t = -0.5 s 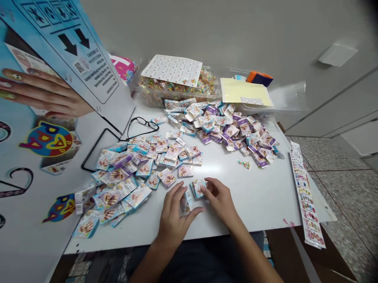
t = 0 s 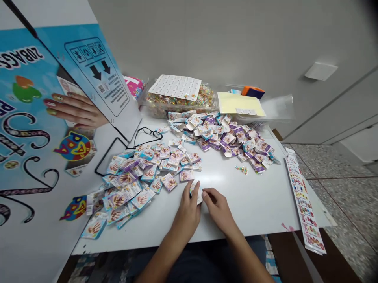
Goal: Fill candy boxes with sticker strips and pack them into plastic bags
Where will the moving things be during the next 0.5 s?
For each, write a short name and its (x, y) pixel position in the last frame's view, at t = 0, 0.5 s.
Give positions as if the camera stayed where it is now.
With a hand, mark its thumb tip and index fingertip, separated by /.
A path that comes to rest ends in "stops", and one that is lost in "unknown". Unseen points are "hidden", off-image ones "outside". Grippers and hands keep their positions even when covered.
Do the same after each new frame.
stack of small blue candy boxes: (197, 191) (211, 196)
left hand: (196, 201)/(200, 182) (205, 216)/(201, 191)
right hand: (202, 193)/(199, 192) (213, 207)/(213, 195)

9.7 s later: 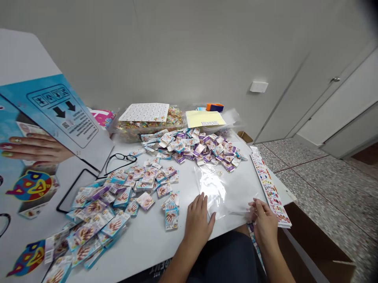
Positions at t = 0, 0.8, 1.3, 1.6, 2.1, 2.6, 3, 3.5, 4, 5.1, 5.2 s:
stack of small blue candy boxes: (171, 216) (171, 216) (171, 216) (171, 216) (171, 216) (171, 216) (171, 216) (171, 216) (171, 216) (194, 202) (199, 207)
clear plastic bag: (227, 191) (223, 199) (220, 200) (219, 199) (219, 201) (222, 212) (224, 220) (221, 195) (218, 193) (215, 198) (215, 198)
left hand: (211, 212)/(209, 195) (227, 239)/(231, 228) (215, 219)/(213, 211) (210, 213)/(211, 216) (215, 216)/(213, 210) (204, 232)/(209, 233) (225, 231)/(228, 239) (218, 199)/(222, 197) (218, 209)/(221, 207) (191, 204)/(200, 198) (173, 210)/(188, 201)
right hand: (256, 199)/(254, 199) (244, 176)/(243, 173) (239, 213)/(232, 203) (230, 228)/(225, 216) (223, 238)/(222, 221) (255, 222)/(254, 220) (252, 218)/(248, 236) (234, 212)/(238, 209) (176, 217)/(179, 200) (187, 205)/(189, 191) (196, 210)/(198, 196)

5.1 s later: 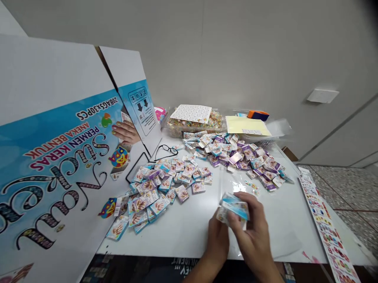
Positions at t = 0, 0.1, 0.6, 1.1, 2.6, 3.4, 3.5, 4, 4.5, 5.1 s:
stack of small blue candy boxes: (233, 211) (243, 219) (232, 241) (222, 249) (259, 251) (260, 243) (258, 244) (258, 241) (243, 231) (232, 221)
clear plastic bag: (254, 216) (254, 216) (254, 216) (254, 216) (252, 216) (261, 225) (259, 227) (265, 229) (259, 230) (252, 228)
left hand: (229, 211)/(236, 208) (214, 211)/(225, 208) (230, 229)/(235, 228) (222, 236)/(226, 236) (238, 222)/(239, 219) (244, 240)/(245, 233) (241, 249)/(243, 241) (245, 236)/(237, 206) (250, 230)/(247, 220) (243, 229)/(240, 227)
right hand: (230, 213)/(234, 198) (239, 221)/(245, 208) (230, 251)/(229, 238) (223, 266)/(234, 238) (256, 262)/(267, 243) (263, 249)/(269, 242) (263, 247)/(267, 243) (264, 255)/(265, 232) (248, 258)/(252, 228) (239, 234)/(235, 217)

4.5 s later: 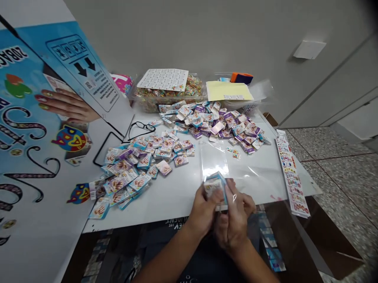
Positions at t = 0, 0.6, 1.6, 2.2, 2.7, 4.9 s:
stack of small blue candy boxes: (216, 191) (209, 184) (210, 184) (209, 182) (209, 179) hidden
clear plastic bag: (232, 187) (228, 187) (227, 187) (226, 186) (225, 184) (222, 174)
left hand: (221, 189)/(222, 181) (219, 189)/(218, 188) (207, 200)/(209, 205) (205, 200)/(207, 208) (205, 195)/(205, 177) (232, 206)/(225, 183)
right hand: (221, 211)/(224, 187) (217, 193)/(212, 181) (212, 189)/(215, 176) (212, 190)/(215, 175) (212, 188)/(211, 173) (157, 158)/(161, 146)

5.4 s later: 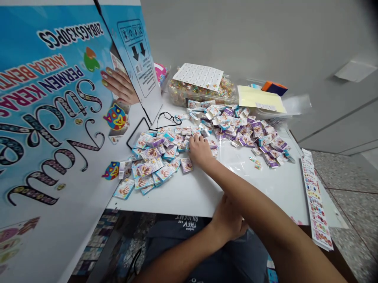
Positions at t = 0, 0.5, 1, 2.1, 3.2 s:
clear plastic bag: (247, 187) (250, 192) (259, 194) (258, 195) (259, 198)
small blue candy box: (190, 146) (207, 159) (203, 178) (201, 179) (186, 170)
right hand: (191, 149)/(191, 141) (205, 165)/(204, 155) (201, 186)/(200, 174) (202, 185)/(195, 174) (183, 172)/(189, 154)

